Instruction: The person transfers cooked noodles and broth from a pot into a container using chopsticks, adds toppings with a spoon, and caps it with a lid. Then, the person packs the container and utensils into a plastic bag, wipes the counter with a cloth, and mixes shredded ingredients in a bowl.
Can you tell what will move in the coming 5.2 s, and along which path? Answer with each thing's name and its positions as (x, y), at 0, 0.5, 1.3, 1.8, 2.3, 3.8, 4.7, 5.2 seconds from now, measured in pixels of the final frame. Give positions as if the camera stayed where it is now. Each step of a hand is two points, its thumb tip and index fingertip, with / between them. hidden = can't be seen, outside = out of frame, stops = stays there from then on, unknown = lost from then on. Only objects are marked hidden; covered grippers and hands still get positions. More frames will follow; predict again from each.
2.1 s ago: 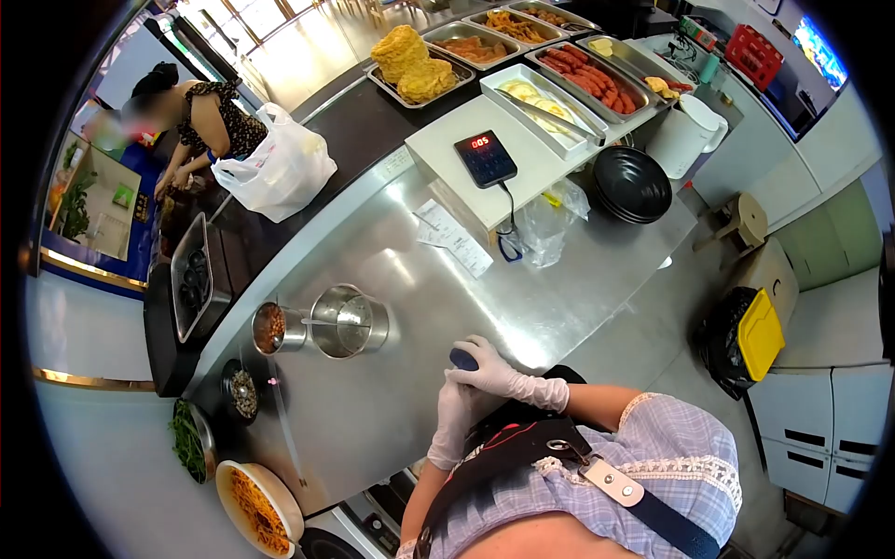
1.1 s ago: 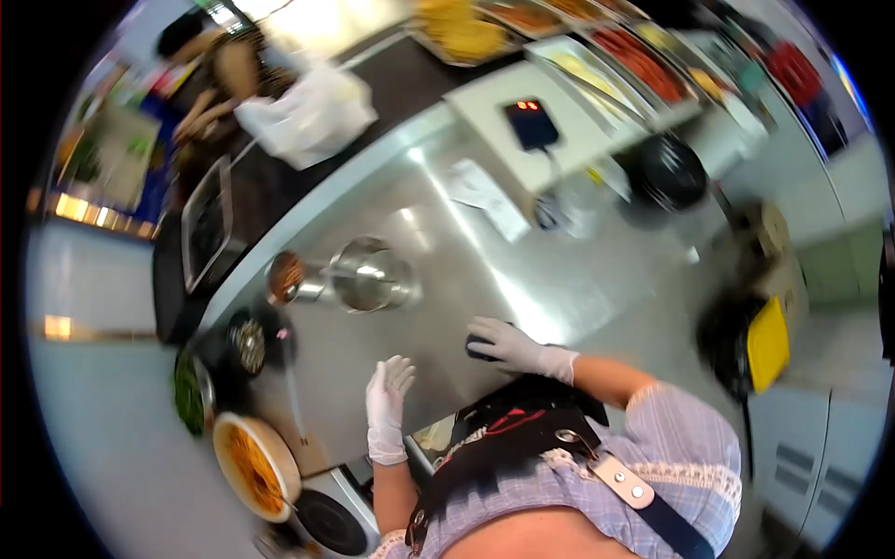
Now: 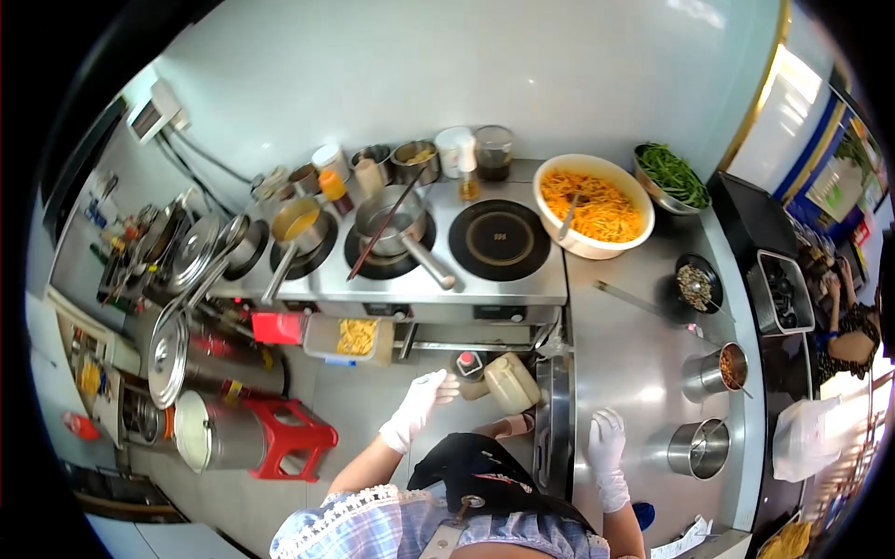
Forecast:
long metal mixing spoon: (569, 217) (569, 217) (569, 217) (569, 217) (569, 217) (569, 217) (583, 206) (572, 194)
left hand: (445, 371)/(455, 378) (326, 414)/(343, 414) (204, 424)/(213, 418) unknown
right hand: (595, 423)/(596, 416) (490, 257)/(482, 239) unknown

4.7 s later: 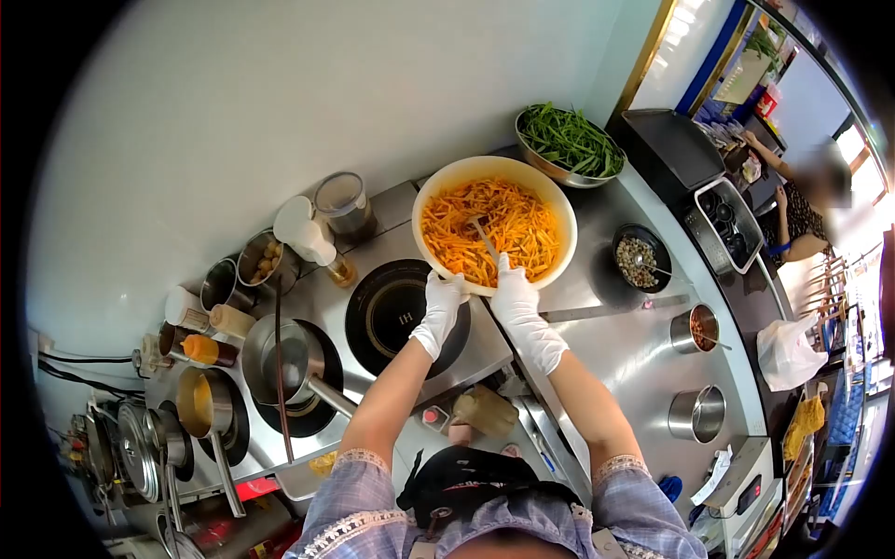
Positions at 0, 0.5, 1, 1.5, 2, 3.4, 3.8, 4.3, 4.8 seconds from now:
long metal mixing spoon: (488, 243) (468, 218) (510, 199) (505, 231) (505, 261) (474, 241) (496, 264) (475, 233) (485, 226)
right hand: (497, 289)/(508, 254) (492, 254)/(479, 237) (540, 238)/(525, 209) (548, 268)/(531, 243) (559, 305)/(539, 274) (517, 275)/(501, 248) (550, 299)/(530, 271) (502, 267)/(499, 246) (533, 267)/(515, 237)

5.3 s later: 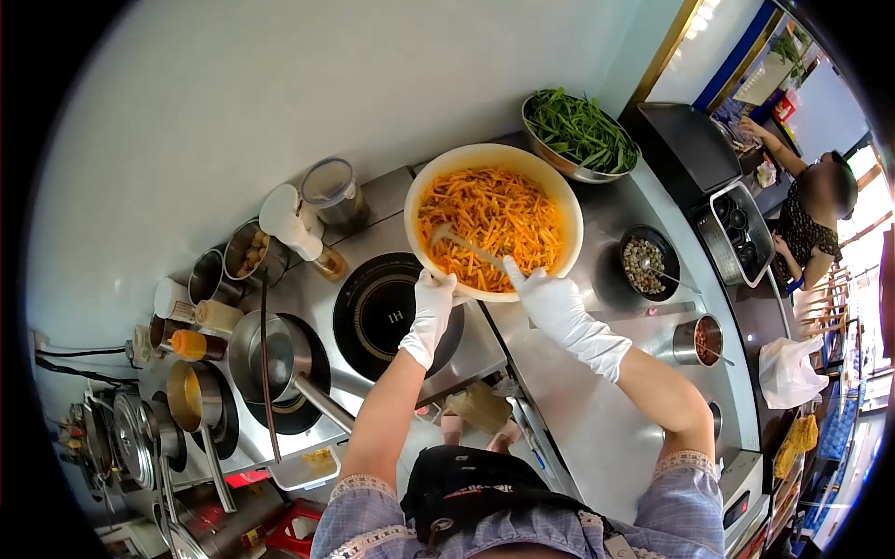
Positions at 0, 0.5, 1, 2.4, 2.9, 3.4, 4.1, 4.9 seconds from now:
long metal mixing spoon: (478, 250) (501, 180) (481, 233) (531, 249) (493, 291) (500, 257) (508, 253) (539, 198)
right hand: (537, 292)/(516, 262) (525, 211)/(523, 194) (517, 274)/(509, 245) (596, 300)/(570, 266) (519, 340)/(513, 305) (513, 278)/(515, 257) (543, 294)/(532, 264) (549, 218)/(549, 209)

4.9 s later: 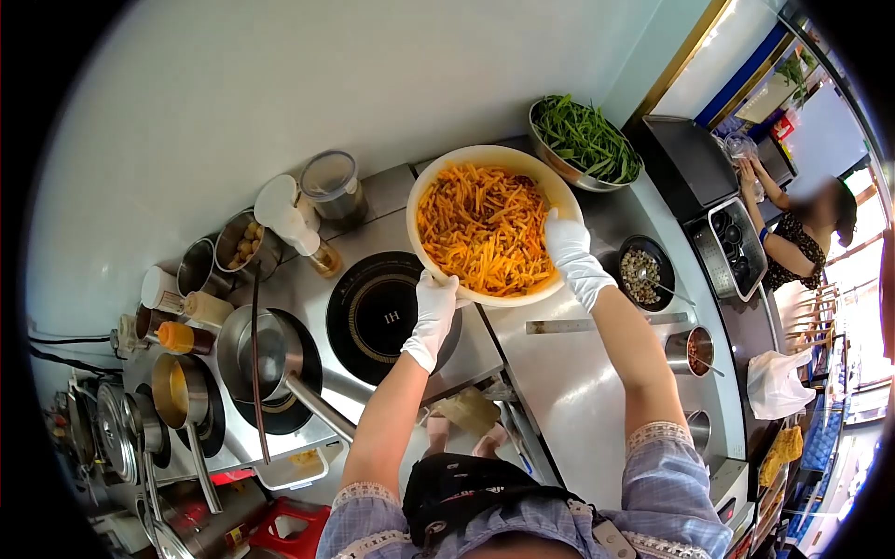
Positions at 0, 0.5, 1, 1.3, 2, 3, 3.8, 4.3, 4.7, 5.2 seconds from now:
long metal mixing spoon: (544, 204) (551, 244) (528, 254) (555, 226) (559, 200) (547, 241) (565, 297) (540, 260) (538, 264) (543, 235)
right hand: (553, 225)/(554, 215) (578, 290)/(572, 261) (552, 294)/(547, 264) (567, 261)/(567, 240) (577, 236)/(574, 208) (563, 275)/(558, 249) (604, 331)/(592, 307) (559, 295)/(555, 269) (560, 295)/(552, 272) (571, 278)/(566, 253)

